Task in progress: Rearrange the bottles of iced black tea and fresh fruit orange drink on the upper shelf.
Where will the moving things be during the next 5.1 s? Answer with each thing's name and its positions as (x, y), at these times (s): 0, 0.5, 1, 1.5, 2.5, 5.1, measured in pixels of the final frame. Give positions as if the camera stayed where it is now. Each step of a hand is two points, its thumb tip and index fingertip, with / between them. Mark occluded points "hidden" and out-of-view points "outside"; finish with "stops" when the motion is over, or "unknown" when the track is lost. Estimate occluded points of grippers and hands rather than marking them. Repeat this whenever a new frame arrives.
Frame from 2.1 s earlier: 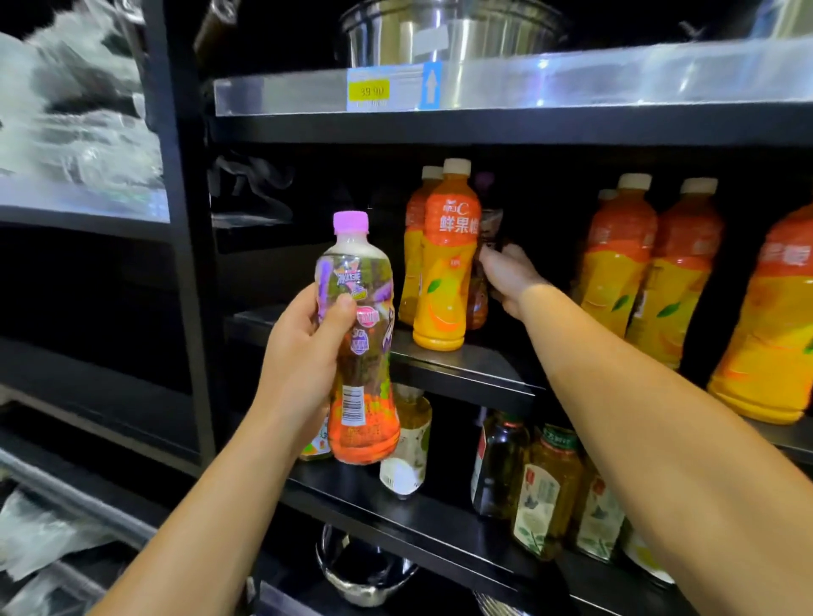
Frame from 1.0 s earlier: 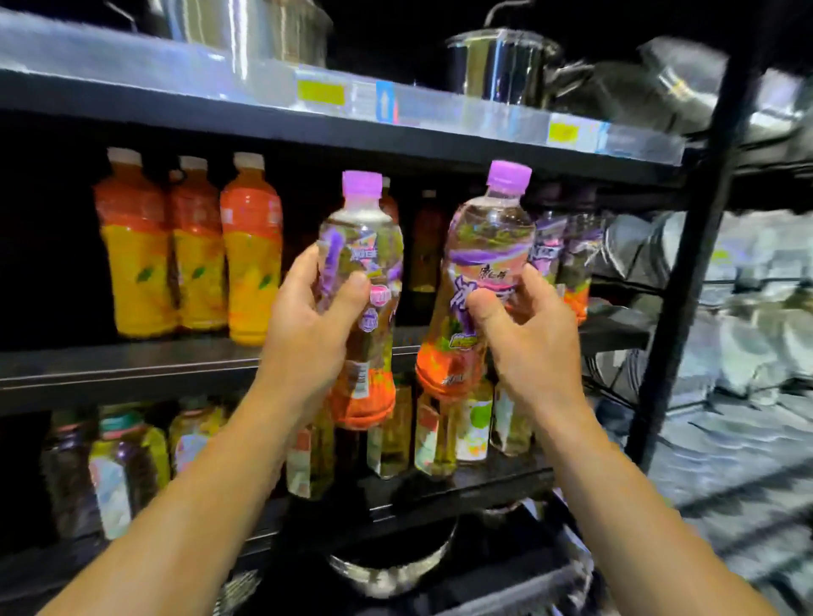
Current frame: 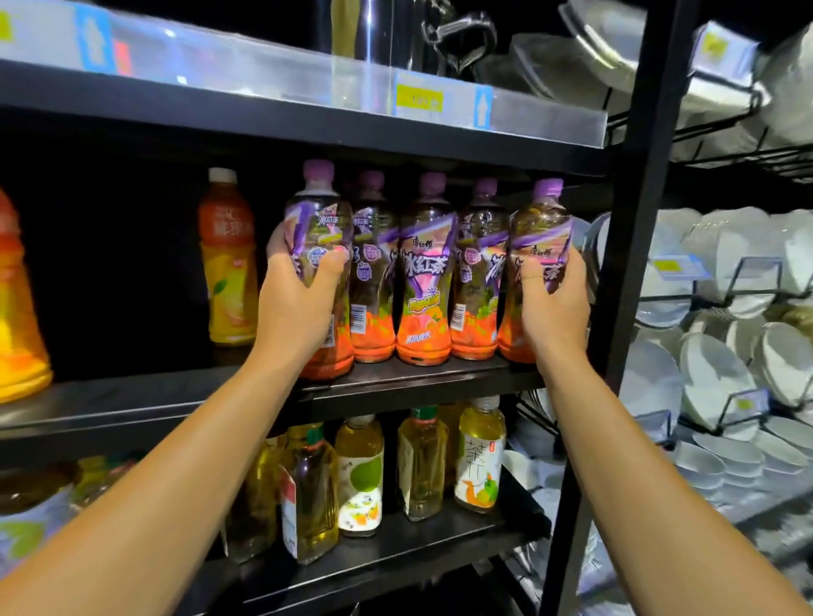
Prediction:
purple-capped iced black tea bottle: (536, 271) (523, 268) (524, 271) (508, 276) hidden hidden
orange drink bottle: (15, 305) (15, 305) (15, 305) (15, 305) outside outside
orange drink bottle: (321, 246) (321, 246) (321, 246) (321, 246) (321, 246) (219, 255)
left hand: (337, 249)/(294, 219) (339, 258)/(286, 222) (335, 279)/(306, 269) (242, 335)/(223, 288) outside outside
right hand: (534, 257)/(552, 241) (509, 282)/(551, 251) (501, 324)/(547, 271) (399, 335)/(412, 306) (204, 276)/(247, 270) (192, 267)/(226, 269)

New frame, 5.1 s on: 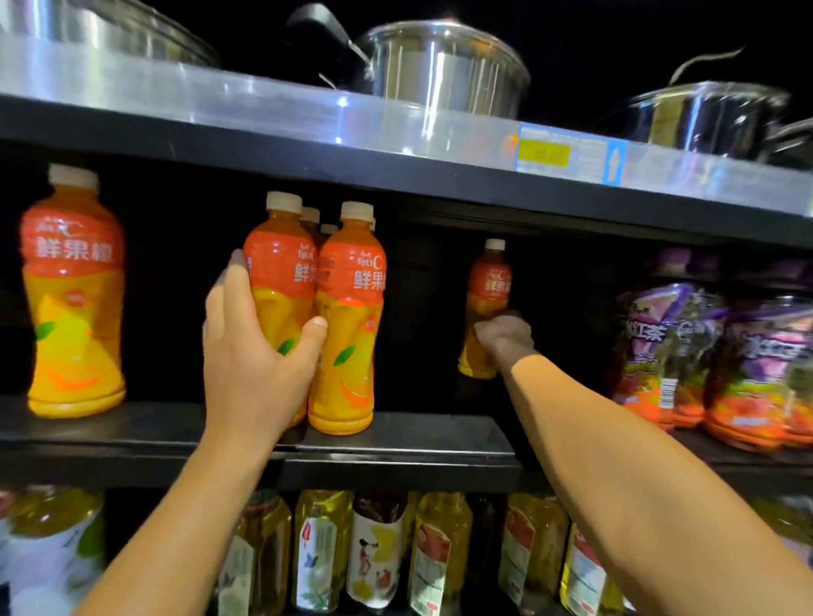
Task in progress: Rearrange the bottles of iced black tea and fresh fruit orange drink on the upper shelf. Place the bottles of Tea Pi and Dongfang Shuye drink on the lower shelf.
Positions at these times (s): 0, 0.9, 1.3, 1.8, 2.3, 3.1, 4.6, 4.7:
orange drink bottle: (486, 310) (438, 328) (437, 326) (431, 316) stops
orange drink bottle: (74, 295) (85, 291) (215, 305) (206, 383) stops
orange drink bottle: hidden outside outside outside (56, 280) (233, 327) stops
Tea Pi bottle with white text label: hidden (61, 554) (61, 554) (61, 554) (61, 554) (61, 554) (61, 554) (63, 537)
left hand: (318, 313)/(239, 252) (109, 328)/(49, 305) (226, 338)/(189, 298) (125, 328)/(67, 288) (106, 325)/(76, 295) (61, 391)/(75, 335) outside outside
right hand: (479, 320)/(496, 323) (413, 343)/(457, 331) (407, 356)/(451, 328) (373, 346)/(442, 279) (276, 364)/(336, 290) (149, 447)/(224, 358) (16, 593)/(116, 544) (14, 585)/(108, 524)

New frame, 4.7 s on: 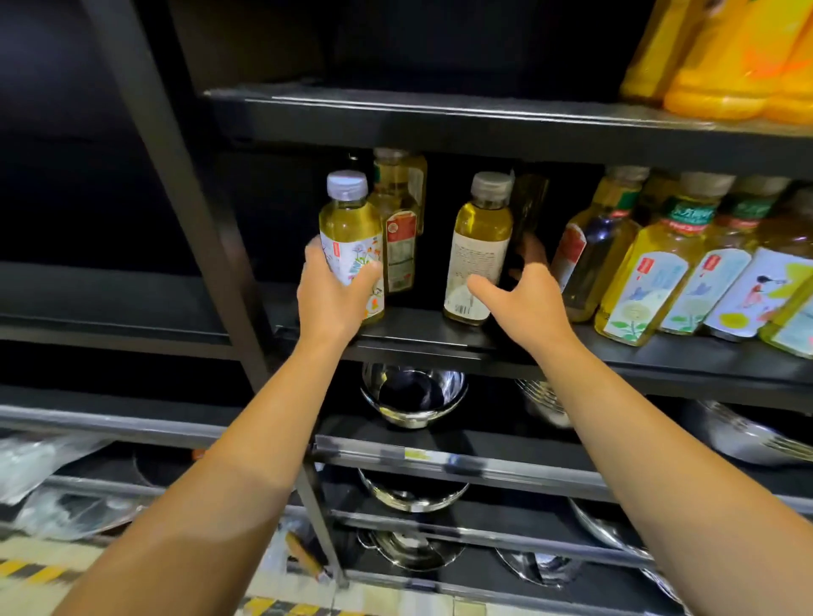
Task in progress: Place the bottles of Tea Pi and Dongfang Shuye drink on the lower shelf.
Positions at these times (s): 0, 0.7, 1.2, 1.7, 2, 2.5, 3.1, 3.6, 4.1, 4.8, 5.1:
Tea Pi bottle with floral label: (352, 246) (469, 288) outside outside outside outside outside outside outside outside outside
Tea Pi bottle with white text label: (478, 250) (541, 296) outside outside outside outside outside outside stops
left hand: (373, 262)/(337, 236) (482, 309)/(474, 273) outside outside outside outside outside outside outside outside outside
right hand: (471, 277)/(509, 244) (525, 331)/(549, 285) outside outside outside outside outside outside outside outside outside

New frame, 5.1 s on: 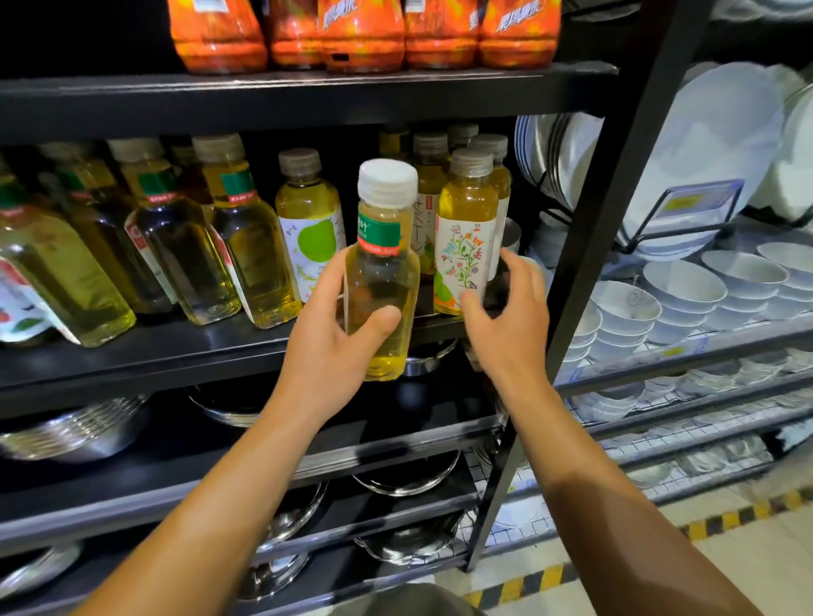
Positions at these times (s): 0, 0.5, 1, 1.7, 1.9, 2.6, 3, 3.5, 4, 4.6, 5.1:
Tea Pi bottle with green fruit label: (311, 226) (311, 226) (283, 207) (284, 204) (284, 204) (284, 204) (284, 204) hidden hidden hidden hidden
Dongfang Shuye bottle, pale tea: (381, 273) (455, 349) (447, 350) (449, 342) (438, 341) (420, 377) (230, 452) outside outside outside outside
Dongfang Shuye bottle, red-topped label: hidden (386, 200) (386, 200) (377, 199) (357, 207) (348, 267) (14, 430) outside outside outside outside
left hand: (395, 309)/(379, 248) (406, 300)/(383, 260) (367, 262)/(326, 227) (393, 178)/(383, 191) (366, 184)/(338, 193) (383, 289)/(341, 222) (99, 454)/(50, 360) outside outside outside outside
right hand: (465, 288)/(499, 249) (462, 296)/(468, 281) (446, 306)/(457, 287) (438, 302)/(449, 292) (427, 301)/(440, 295) (407, 328)/(417, 318) (198, 399)/(218, 396) outside outside outside outside

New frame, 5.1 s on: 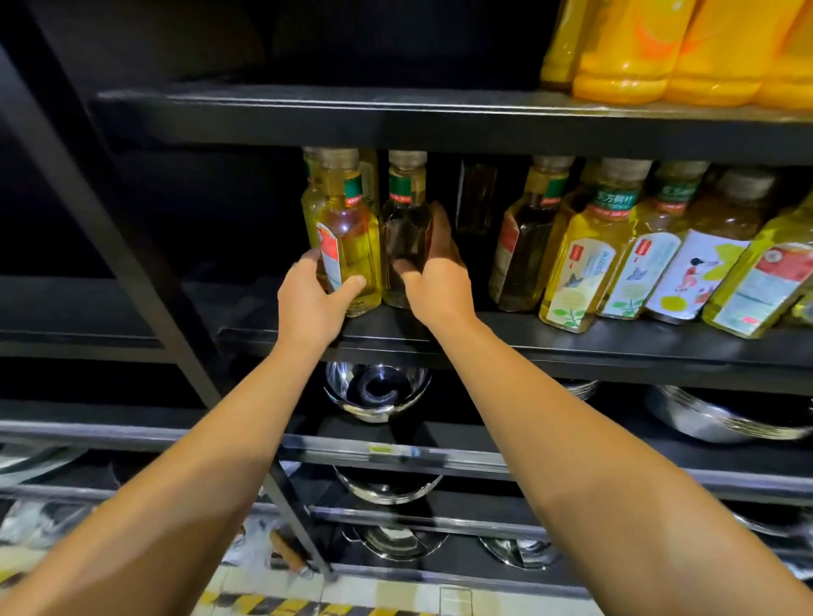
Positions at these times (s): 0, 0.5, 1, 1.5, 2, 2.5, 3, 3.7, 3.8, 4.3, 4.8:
Tea Pi bottle with yellow lemon label: (706, 250) (706, 250) (706, 250) (706, 250) (710, 240) outside outside outside outside outside outside
left hand: (360, 276)/(326, 249) (454, 297)/(421, 257) (758, 311)/(739, 249) outside (763, 229)/(695, 201) outside outside outside outside outside outside
right hand: (400, 259)/(436, 210) (581, 293)/(629, 263) (763, 328)/outside outside outside outside outside outside outside outside outside

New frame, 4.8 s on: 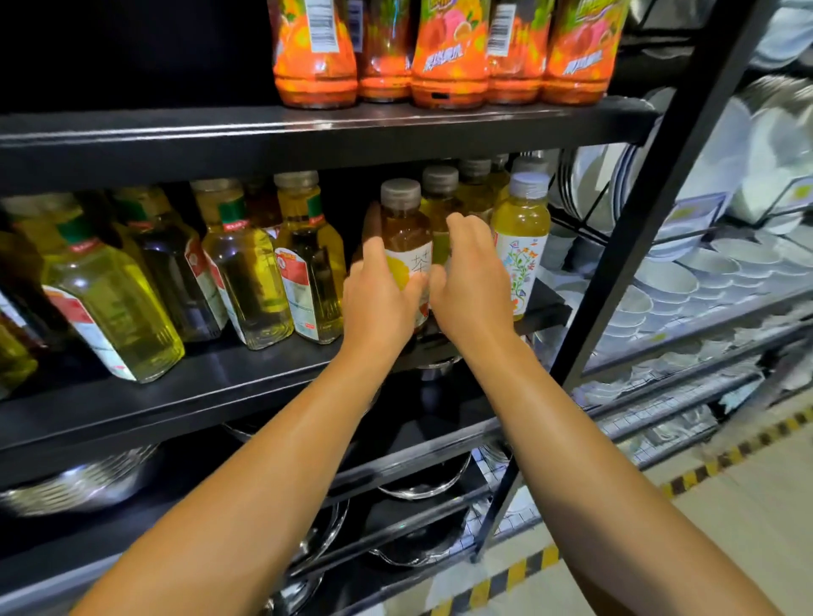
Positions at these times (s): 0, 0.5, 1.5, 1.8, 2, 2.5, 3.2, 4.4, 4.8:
left hand: (421, 269)/(390, 256) (416, 296)/(381, 275) (353, 342)/(321, 297) (135, 372)/(95, 340) outside outside outside outside outside
right hand: (440, 264)/(445, 228) (485, 297)/(514, 249) (414, 319)/(433, 279) (266, 312)/(280, 261) (84, 373)/(92, 308) outside outside outside outside

